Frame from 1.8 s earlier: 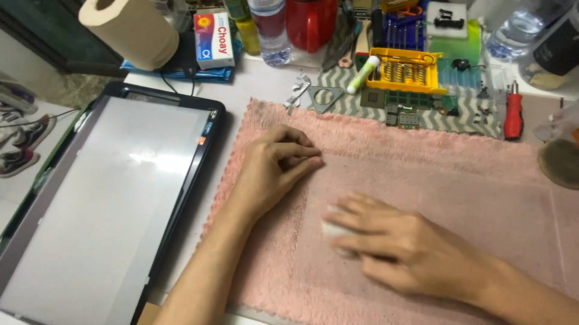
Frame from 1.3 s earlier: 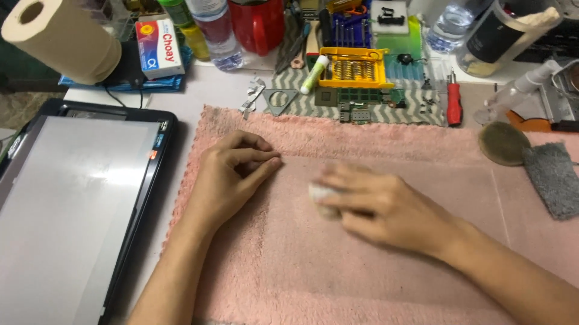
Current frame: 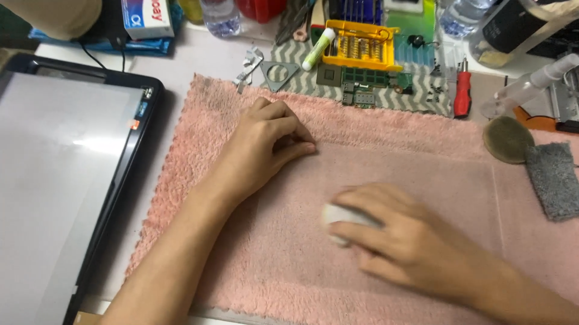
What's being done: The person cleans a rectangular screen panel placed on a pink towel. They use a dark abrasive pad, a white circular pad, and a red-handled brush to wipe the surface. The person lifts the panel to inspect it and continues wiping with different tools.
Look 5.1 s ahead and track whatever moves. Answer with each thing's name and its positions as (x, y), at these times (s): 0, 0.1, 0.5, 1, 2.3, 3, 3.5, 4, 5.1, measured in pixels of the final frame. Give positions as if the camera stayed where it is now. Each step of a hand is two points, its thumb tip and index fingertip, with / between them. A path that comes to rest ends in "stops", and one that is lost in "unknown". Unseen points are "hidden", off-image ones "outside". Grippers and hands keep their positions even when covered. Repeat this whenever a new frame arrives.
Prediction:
white circular pad with yellow base: (344, 222) (357, 193) (346, 204) (324, 257) (374, 223) (370, 210) (373, 172) (372, 201) (364, 218)
left hand: (314, 152)/(311, 144) (315, 152)/(310, 144) (316, 152)/(310, 145) (316, 147)/(314, 141) (316, 145)/(311, 137) (316, 143)/(313, 136) stops
right hand: (344, 241)/(331, 220) (353, 227)/(340, 204) (341, 239)/(331, 217) (343, 276)/(317, 266) (383, 242)/(360, 240) (385, 223)/(363, 221) (378, 193)/(360, 192) (388, 218)/(357, 208) (384, 238)/(354, 229)

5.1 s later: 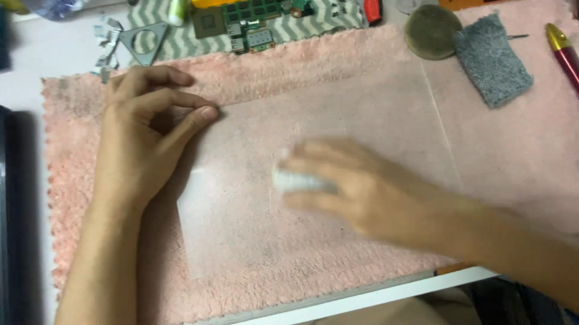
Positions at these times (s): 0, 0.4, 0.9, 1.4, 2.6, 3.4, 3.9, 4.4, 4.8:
white circular pad with yellow base: (295, 179) (302, 212) (357, 213) (372, 173) (336, 103) (352, 102) (358, 179) (392, 175) (410, 158)
right hand: (323, 191)/(287, 195) (326, 219)/(296, 228) (371, 233)/(352, 226) (382, 197)/(362, 185) (345, 125)/(326, 111) (370, 123)/(344, 113) (381, 179)/(353, 185) (413, 183)/(385, 191) (422, 179)/(407, 168)

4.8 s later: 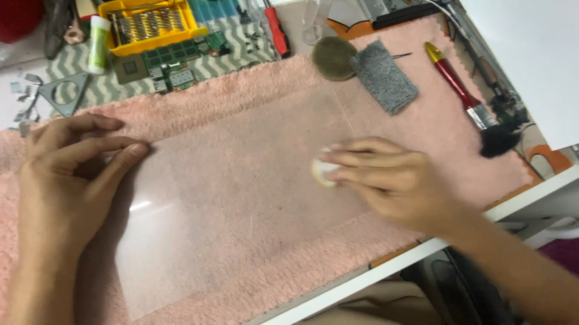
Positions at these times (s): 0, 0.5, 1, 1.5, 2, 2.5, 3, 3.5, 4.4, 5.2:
white circular pad with yellow base: (327, 169) (294, 184) (320, 154) (307, 110) (271, 144) (258, 143) (202, 154) (185, 202) (124, 184) (119, 234)
left hand: (142, 150)/(137, 141) (139, 149)/(136, 141) (147, 156)/(146, 142) (149, 150)/(148, 143) (152, 149)/(148, 141) (115, 232)/(101, 167) (121, 238)/(100, 173) (119, 235)/(104, 172) (115, 234)/(97, 169) (115, 243)/(104, 175)
right hand: (342, 186)/(323, 179) (315, 188)/(296, 182) (334, 158)/(308, 158) (320, 123)/(300, 110) (293, 156)/(264, 146) (277, 166)/(249, 156) (218, 173)/(196, 157) (196, 212)/(173, 202) (140, 196)/(107, 194) (133, 238)/(99, 241)

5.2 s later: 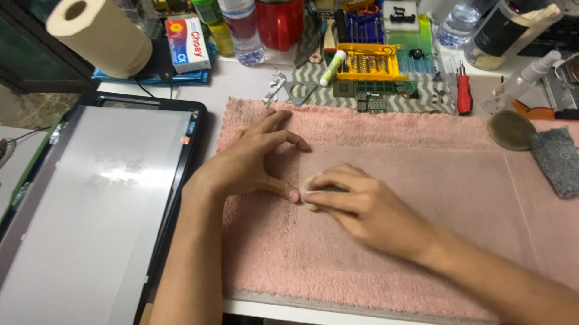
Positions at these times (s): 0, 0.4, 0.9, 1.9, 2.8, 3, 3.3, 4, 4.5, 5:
white circular pad with yellow base: (313, 194) (331, 197) (358, 172) (432, 180) (453, 185) (497, 191) (500, 219) (474, 218) (426, 189) (367, 212)
left hand: (296, 201)/(307, 152) (303, 173)/(308, 155) (303, 173)/(310, 157) (299, 176)/(312, 154) (295, 172)/(307, 153) (297, 174)/(307, 154) (295, 218)/(308, 158) (300, 226)/(311, 157) (299, 228)/(312, 161) (306, 177)/(311, 162)
right hand: (319, 201)/(300, 193) (336, 209)/(320, 200) (363, 189)/(347, 178) (438, 195)/(417, 184) (473, 201)/(445, 187) (498, 207)/(479, 193) (508, 240)/(488, 225) (485, 239)/(468, 222) (432, 211)/(418, 201) (387, 229)/(367, 226)

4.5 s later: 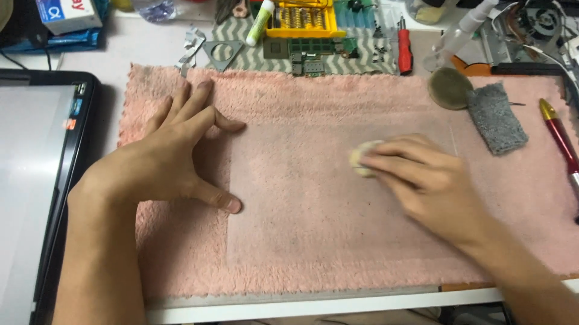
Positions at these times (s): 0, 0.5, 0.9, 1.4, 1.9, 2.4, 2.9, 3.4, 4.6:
white circular pad with yellow base: (365, 159) (306, 190) (285, 197) (283, 174) (241, 193) (265, 244) (312, 197) (319, 211) (439, 200)
left hand: (234, 216)/(244, 137) (235, 157)/(242, 139) (236, 158)/(241, 137) (237, 157)/(242, 135) (237, 158)/(241, 136) (237, 157)/(238, 140) (236, 154)/(240, 136) (237, 151)/(240, 139) (236, 157)/(244, 137)
right hand: (373, 181)/(357, 172) (327, 206)/(306, 205) (306, 209)/(283, 209) (290, 197)/(274, 195) (264, 211)/(241, 212) (283, 265)/(255, 254) (328, 223)/(306, 213) (345, 232)/(323, 224) (438, 221)/(437, 203)

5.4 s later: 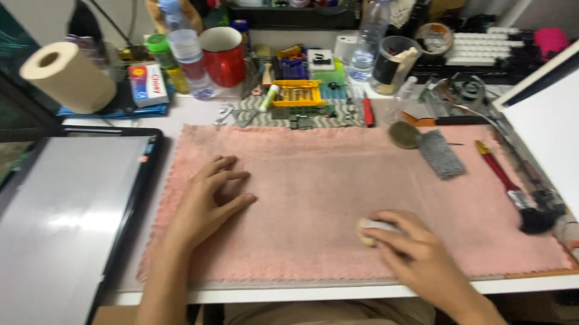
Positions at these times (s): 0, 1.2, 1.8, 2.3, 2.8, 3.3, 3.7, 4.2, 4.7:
white circular pad with yellow base: (374, 232) (399, 203) (247, 203) (403, 189) (265, 189) (380, 171) (262, 171) (394, 162) (482, 165)
left hand: (253, 198)/(249, 175) (252, 190)/(252, 176) (231, 168)/(248, 180) (233, 172)/(250, 173) (265, 226)/(243, 158) (268, 226)/(244, 159) (268, 224)/(243, 156) (265, 217)/(247, 161) (253, 173)/(251, 164)
right hand: (377, 245)/(360, 232) (401, 222)/(376, 199) (261, 217)/(237, 197) (409, 201)/(394, 179) (288, 210)/(253, 183) (386, 184)/(370, 161) (285, 193)/(252, 162) (403, 173)/(389, 153) (483, 171)/(494, 143)

